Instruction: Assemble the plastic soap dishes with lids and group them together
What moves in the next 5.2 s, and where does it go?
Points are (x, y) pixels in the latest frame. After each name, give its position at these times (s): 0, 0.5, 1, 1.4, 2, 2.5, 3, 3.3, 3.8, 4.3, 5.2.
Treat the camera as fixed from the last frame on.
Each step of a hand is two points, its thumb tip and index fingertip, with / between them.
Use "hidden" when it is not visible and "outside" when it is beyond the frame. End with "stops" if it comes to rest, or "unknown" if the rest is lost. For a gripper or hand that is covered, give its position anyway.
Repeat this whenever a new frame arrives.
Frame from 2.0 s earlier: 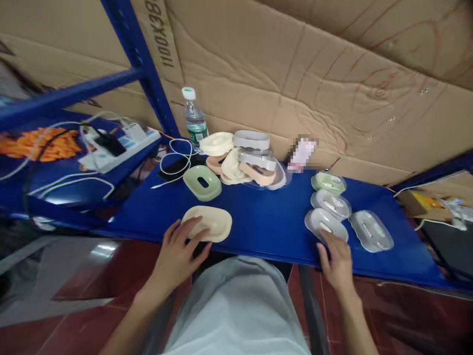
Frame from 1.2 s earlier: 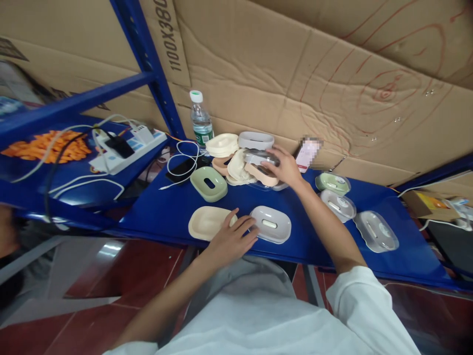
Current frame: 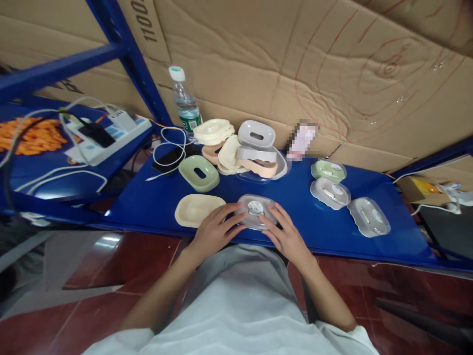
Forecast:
gray soap dish with cream base: (257, 213) (256, 214) (312, 210) (326, 211) stops
clear plastic lid: (256, 209) (256, 210) (312, 207) (327, 209) stops
peach slotted soap dish insert: (258, 167) (258, 167) (258, 167) (258, 167) (260, 186) (257, 194) (231, 219) (230, 219) (234, 222) (233, 219) (249, 222)
clear plastic lid: (255, 177) (255, 177) (255, 177) (253, 175) (250, 200) (270, 201) (270, 201) (270, 201) (270, 201) (270, 201) (249, 218)
left hand: (242, 224)/(246, 214) (241, 227)/(250, 215) (237, 223)/(246, 216) (238, 221)/(243, 218) (230, 222)/(238, 219) (200, 232)/(203, 227) (222, 236)/(225, 221) (217, 237)/(224, 223) (222, 236)/(228, 226) (220, 234)/(225, 226) (237, 238)/(234, 214)
right hand: (266, 232)/(260, 216) (266, 232)/(258, 216) (314, 230)/(319, 211) (263, 191)/(257, 177) (266, 214)/(260, 206) (265, 209)/(264, 194) (245, 239)/(236, 233) (243, 242)/(233, 233) (249, 241)/(238, 232) (242, 240)/(237, 231) (255, 239)/(253, 220)

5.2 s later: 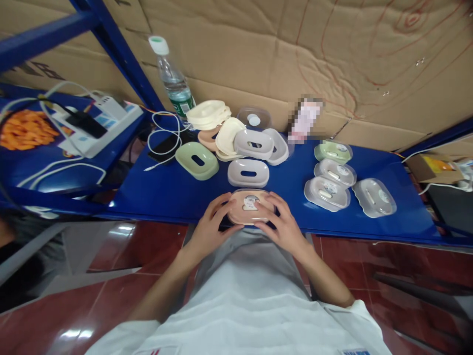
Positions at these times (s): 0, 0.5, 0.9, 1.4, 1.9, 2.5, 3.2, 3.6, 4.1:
peach slotted soap dish insert: (251, 208) (253, 208) (308, 204) (311, 189) stops
clear plastic lid: (251, 204) (252, 204) (306, 200) (314, 184) stops
gray slotted soap dish insert: (248, 174) (248, 174) (248, 174) (236, 189) (235, 190) (222, 192) (249, 203) (248, 203) (229, 196)
cream soap dish base: (228, 136) (228, 136) (228, 136) (228, 136) (228, 136) (226, 142) (255, 220) hidden hidden
gray slotted soap dish insert: (253, 144) (253, 144) (253, 144) (253, 144) (246, 142) (251, 164) stops
left hand: (240, 224)/(235, 201) (239, 223)/(239, 204) (239, 197)/(241, 182) (224, 202)/(222, 198) (226, 204)/(224, 201) (209, 210)/(204, 206) (235, 220)/(235, 214) (235, 218)/(238, 209) (223, 210)/(219, 203)
right hand: (258, 224)/(255, 205) (261, 225)/(256, 206) (305, 219)/(314, 204) (285, 177)/(287, 160) (244, 161)/(244, 140) (240, 160)/(236, 156) (273, 219)/(271, 197) (264, 224)/(256, 213) (292, 166)/(288, 151)

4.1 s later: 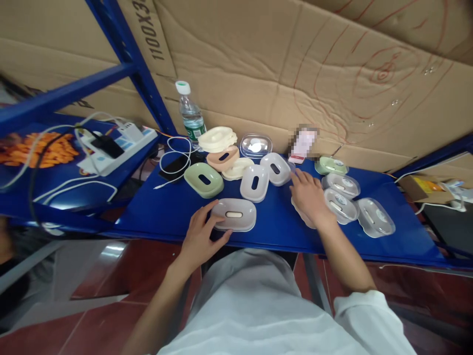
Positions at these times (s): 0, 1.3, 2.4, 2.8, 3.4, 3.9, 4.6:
gray slotted soap dish insert: (234, 214) (245, 224) (245, 225) (249, 228) (308, 217) (331, 215) (331, 215)
gray slotted soap dish insert: (254, 182) (254, 182) (254, 182) (254, 182) (254, 182) (242, 185) (245, 209)
gray slotted soap dish insert: (276, 169) (276, 169) (276, 169) (276, 169) (276, 169) (276, 169) (278, 197)
clear plastic lid: hidden (244, 220) (245, 221) (248, 224) (309, 214) (332, 211) (332, 211)
left hand: (227, 228)/(223, 221) (236, 241)/(236, 217) (235, 239)/(235, 213) (234, 238)/(235, 215) (233, 232)/(237, 222) (244, 216)/(247, 201) (203, 207)/(217, 191)
right hand: (292, 186)/(289, 171) (254, 243)/(246, 222) (252, 244)/(250, 222) (258, 246)/(253, 225) (303, 234)/(314, 219) (289, 211)/(292, 191) (300, 207)/(305, 196)

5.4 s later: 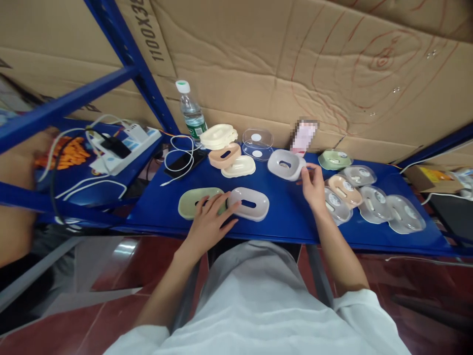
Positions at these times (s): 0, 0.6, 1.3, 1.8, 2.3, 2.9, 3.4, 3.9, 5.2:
gray slotted soap dish insert: (248, 204) (212, 178) (231, 177) (227, 178) (217, 177) (209, 173) stops
gray slotted soap dish insert: (286, 165) (280, 181) (284, 198) (286, 197) (277, 191) (260, 191) (258, 205) stops
cream soap dish base: (239, 167) (243, 166) (252, 184) (254, 187) (249, 189) (253, 202) hidden hidden hidden
clear plastic lid: (283, 168) (283, 168) (283, 168) (283, 168) (283, 168) (283, 168) (282, 167) (279, 182) (258, 202)
green slotted soap dish insert: (198, 203) (198, 203) (198, 203) (198, 203) (198, 203) (207, 197) (204, 200) stops
left hand: (234, 216)/(240, 205) (213, 195)/(213, 187) (243, 196)/(248, 190) (248, 200)/(253, 196) (233, 195)/(237, 183) (228, 195)/(234, 190) (249, 221)/(254, 213) (249, 220)/(251, 200) (250, 220)/(244, 205)
right hand: (304, 169)/(304, 165) (246, 189)/(240, 173) (288, 214)/(283, 203) (288, 212)/(285, 202) (278, 207)/(274, 197) (267, 206)/(260, 197) (283, 191)/(283, 175) (283, 192)/(282, 179) (265, 220)/(269, 192)

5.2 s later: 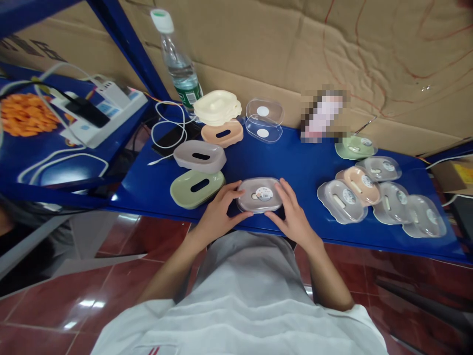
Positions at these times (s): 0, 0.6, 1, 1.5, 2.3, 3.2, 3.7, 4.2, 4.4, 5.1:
gray slotted soap dish insert: (259, 196) (260, 194) (264, 191) (395, 169) (382, 171) stops
clear plastic lid: (261, 193) (261, 191) (265, 188) (398, 167) (385, 168) stops
green slotted soap dish insert: (198, 186) (198, 186) (198, 186) (198, 186) (243, 185) (242, 184) (242, 184) (242, 183) (240, 186) (234, 180)
cream soap dish base: (217, 106) (217, 106) (217, 106) (217, 106) (217, 106) (217, 106) (217, 106) (213, 107) (217, 107) (280, 180)
left hand: (250, 212)/(244, 195) (248, 210)/(244, 189) (247, 209)/(246, 185) (193, 203)/(193, 189) (228, 203)/(236, 192) (204, 183)/(204, 166) (202, 183)/(203, 165) (229, 206)/(240, 194) (226, 204)/(236, 197) (223, 202)/(229, 193)
right hand: (268, 213)/(276, 183) (270, 212)/(271, 187) (275, 209)/(274, 188) (386, 191)/(416, 173) (307, 204)/(315, 182) (266, 216)/(262, 194) (268, 212)/(263, 195) (235, 123)/(219, 107) (228, 120)/(220, 115) (272, 195)/(269, 187)

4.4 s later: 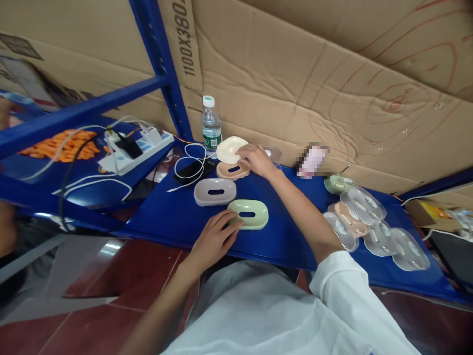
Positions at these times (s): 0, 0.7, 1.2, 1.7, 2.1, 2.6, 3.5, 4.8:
green slotted soap dish insert: (248, 214) (245, 207) (271, 214) (270, 215) (269, 215) (268, 215) (273, 229) (271, 217)
cream soap dish base: (231, 149) (282, 211) (274, 228) hidden hidden hidden hidden hidden
cream soap dish base: hidden (235, 152) (235, 152) (235, 152) (235, 152) (235, 152) (278, 214) (264, 194)
left hand: (234, 230)/(243, 223) (234, 227)/(241, 218) (259, 227)/(268, 222) (259, 229)/(267, 225) (260, 231)/(266, 226) (234, 166)/(233, 156) (260, 228)/(266, 223) (267, 153)/(270, 153)
right hand: (240, 159)/(234, 155) (275, 223)/(272, 216) (282, 234)/(283, 213) (281, 233)/(276, 221) (281, 233)/(275, 221) (282, 233)/(277, 222) (286, 232)/(284, 214) (283, 233)/(278, 220)

